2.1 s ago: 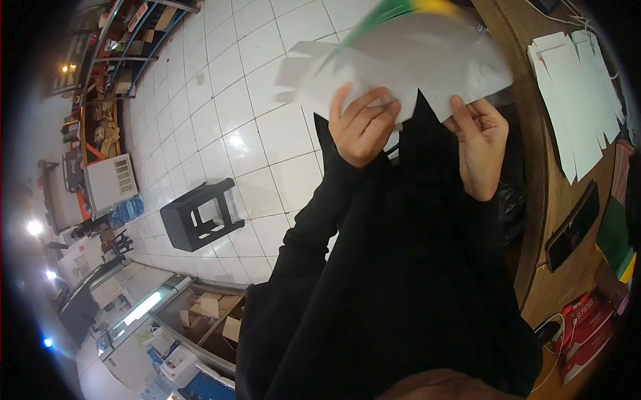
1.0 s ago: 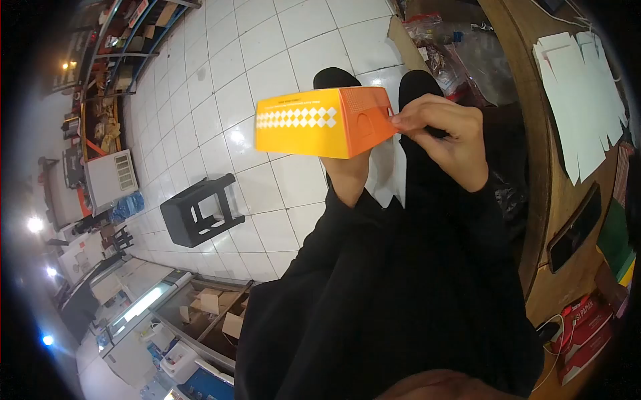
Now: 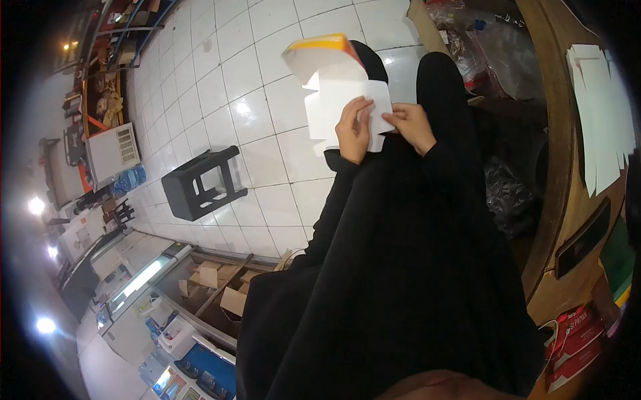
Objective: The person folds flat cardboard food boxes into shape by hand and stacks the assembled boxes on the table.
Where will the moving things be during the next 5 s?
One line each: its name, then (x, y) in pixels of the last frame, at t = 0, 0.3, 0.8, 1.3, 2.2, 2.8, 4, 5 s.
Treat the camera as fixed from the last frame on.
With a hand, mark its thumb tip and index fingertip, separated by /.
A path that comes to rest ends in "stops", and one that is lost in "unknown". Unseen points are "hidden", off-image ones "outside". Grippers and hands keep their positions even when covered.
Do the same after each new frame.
orange, yellow and green cardboard food box: (339, 95) (346, 89) (331, 105) (328, 98) (396, 87) (411, 108) (396, 88) (370, 119)
left hand: (372, 115)/(369, 104) (392, 139)/(385, 128) (382, 123)/(380, 120) (386, 127)/(375, 112) (379, 104)/(373, 98) (405, 111)/(399, 102) (421, 126)/(421, 108) (421, 142)/(409, 139)
right hand: (382, 115)/(382, 114) (396, 102)/(394, 101) (392, 117)/(395, 115) (387, 126)/(386, 116) (424, 123)/(426, 114) (448, 125)/(448, 112) (429, 135)/(439, 128) (426, 140)/(435, 130)

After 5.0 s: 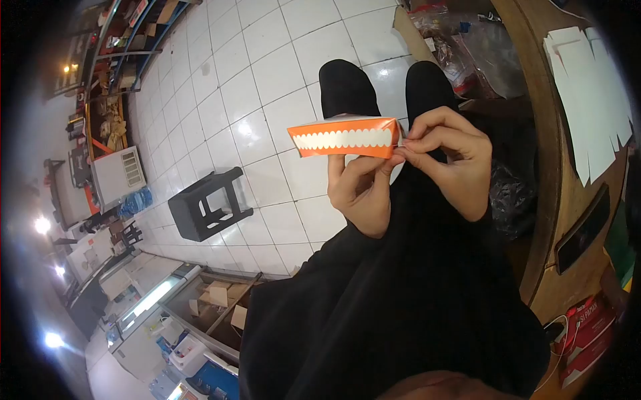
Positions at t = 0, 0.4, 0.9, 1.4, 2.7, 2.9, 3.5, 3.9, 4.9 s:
orange, yellow and green cardboard food box: (349, 138) (377, 103) (342, 118) (360, 136) (369, 102) (391, 137) (419, 164) (413, 133) hidden
left hand: (400, 154)/(387, 153) (342, 128)/(344, 120) (358, 114)/(351, 105) (402, 132)/(382, 117) (392, 161)/(401, 155) (406, 199)/(413, 193) (379, 87)/(379, 83) (355, 68)/(361, 79) (560, 170)/(563, 148)
right hand: (402, 153)/(410, 142) (372, 163)/(368, 128) (396, 136)/(379, 123) (421, 117)/(421, 100) (399, 115)/(417, 77) (418, 99)/(436, 63) (442, 86)/(434, 86) (437, 129)/(435, 113) unknown

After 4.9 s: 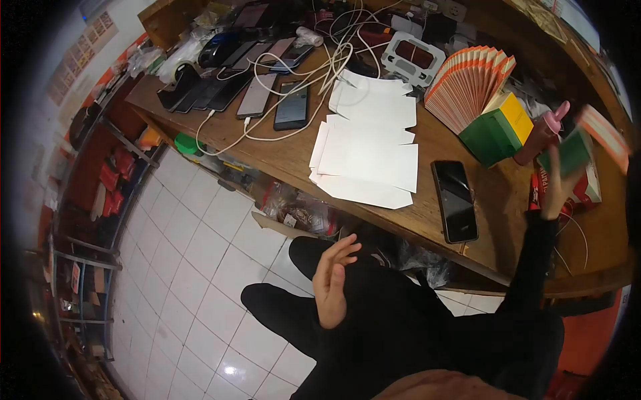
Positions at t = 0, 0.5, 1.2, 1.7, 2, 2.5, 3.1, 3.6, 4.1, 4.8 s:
orange, yellow and green cardboard food box: (586, 147) (489, 130) (495, 133) stops
orange, yellow and green cardboard food box: (367, 142) (367, 142) (368, 162) (356, 241) (316, 291) (268, 295) (273, 316) (274, 297) (279, 316) (261, 301)
left hand: (337, 266)/(348, 239) (343, 258)/(353, 245) (301, 289)/(307, 275) (359, 306)/(354, 308) (314, 313)/(307, 318) (276, 315)/(266, 312) (287, 314)/(274, 312) (284, 312)/(279, 303) (297, 318)/(280, 310) (314, 302)/(279, 285)
right hand: (554, 149)/(576, 139) (490, 131)/(493, 86) (387, 184)/(373, 172) (417, 268)/(414, 257) (331, 301)/(347, 283) (284, 308)/(275, 292) (295, 304)/(278, 300) (300, 310)/(290, 306) (302, 312)/(293, 309) (293, 292)/(273, 274)

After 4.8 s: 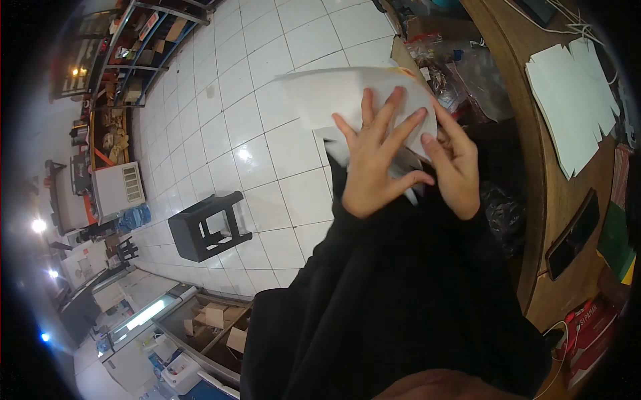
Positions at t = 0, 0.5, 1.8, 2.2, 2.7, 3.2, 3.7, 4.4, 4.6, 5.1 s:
orange, yellow and green cardboard food box: (361, 115) (378, 106) (342, 118) (322, 143) (318, 150) (320, 149) (351, 126) (397, 106) (395, 142) (387, 135)
left hand: (431, 172)/(421, 118) (394, 144)/(391, 143) (388, 178)/(385, 160) (367, 164)/(363, 166) (372, 174)/(371, 171) (367, 171)/(364, 161) (365, 152)/(363, 146) (376, 140)/(375, 129) (403, 148)/(398, 142) (404, 151)/(400, 133)
right hand: (426, 139)/(423, 100) (446, 127)/(445, 116) (389, 142)/(382, 128) (375, 148)/(380, 148) (377, 168)/(379, 164) (369, 175)/(370, 168) (392, 139)/(398, 111) (424, 162)/(423, 151) (429, 160)/(432, 144) (420, 157)/(423, 146)

